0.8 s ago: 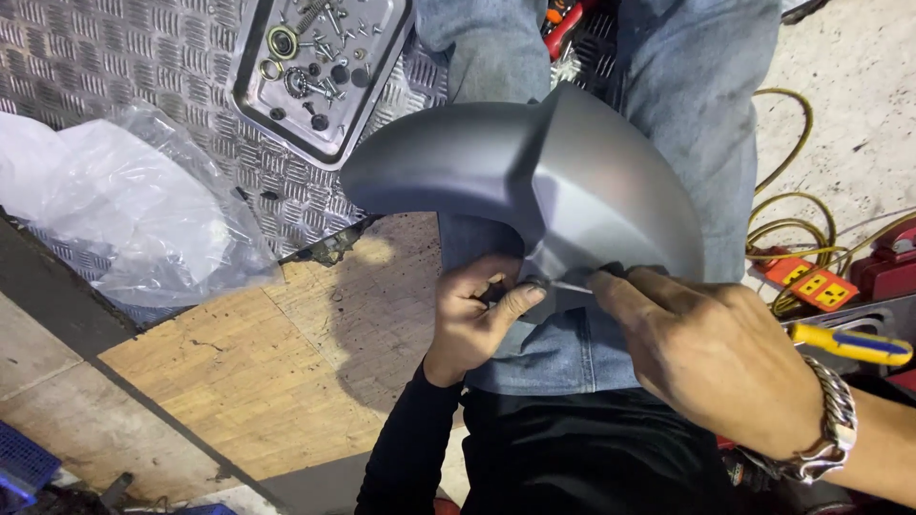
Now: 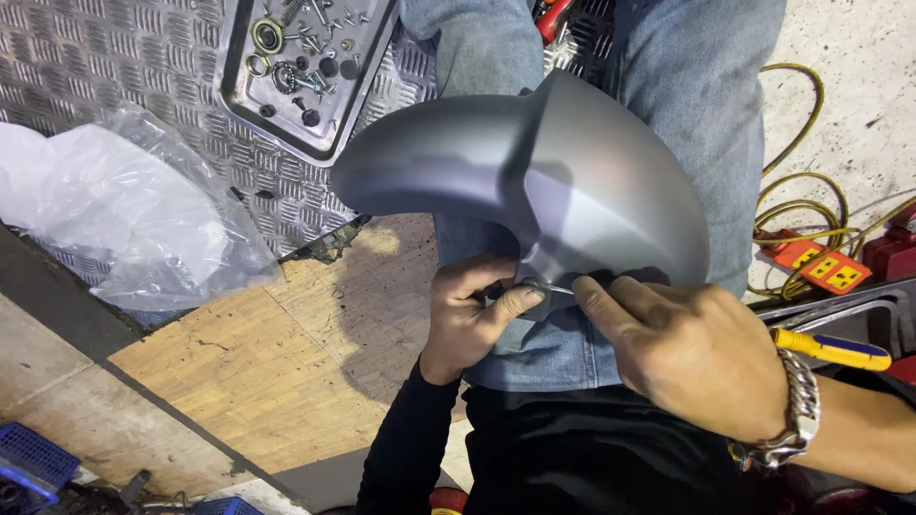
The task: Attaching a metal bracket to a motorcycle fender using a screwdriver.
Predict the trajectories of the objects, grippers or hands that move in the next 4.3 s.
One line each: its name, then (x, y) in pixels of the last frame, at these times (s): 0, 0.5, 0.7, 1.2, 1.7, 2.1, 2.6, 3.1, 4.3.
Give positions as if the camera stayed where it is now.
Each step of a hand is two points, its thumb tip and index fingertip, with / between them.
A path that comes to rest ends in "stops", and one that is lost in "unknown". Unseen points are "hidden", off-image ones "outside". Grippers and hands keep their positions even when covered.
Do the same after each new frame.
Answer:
grey motorcycle fender: (544, 179) (543, 181) (534, 177) (539, 174) (558, 183) (554, 178) (556, 180) (555, 176) (583, 160)
long screwdriver with yellow and blue handle: (711, 320) (693, 308) (670, 327) (722, 323) (703, 332) (687, 339) (680, 338) (680, 341) (766, 390)
left hand: (543, 292)/(538, 281) (536, 288)/(521, 288) (519, 284)/(509, 287) (531, 282)/(517, 284) (537, 274)/(527, 270) (524, 277)/(516, 270) (527, 279)/(516, 273) (526, 278)/(520, 271) (583, 276)/(553, 288)
right hand: (627, 323)/(586, 279) (573, 299)/(564, 317) (583, 320)/(570, 302) (706, 345)/(705, 336) (679, 311)/(676, 290) (691, 370)/(662, 323) (689, 368)/(661, 322) (693, 375)/(663, 325) (767, 406)/(746, 387)

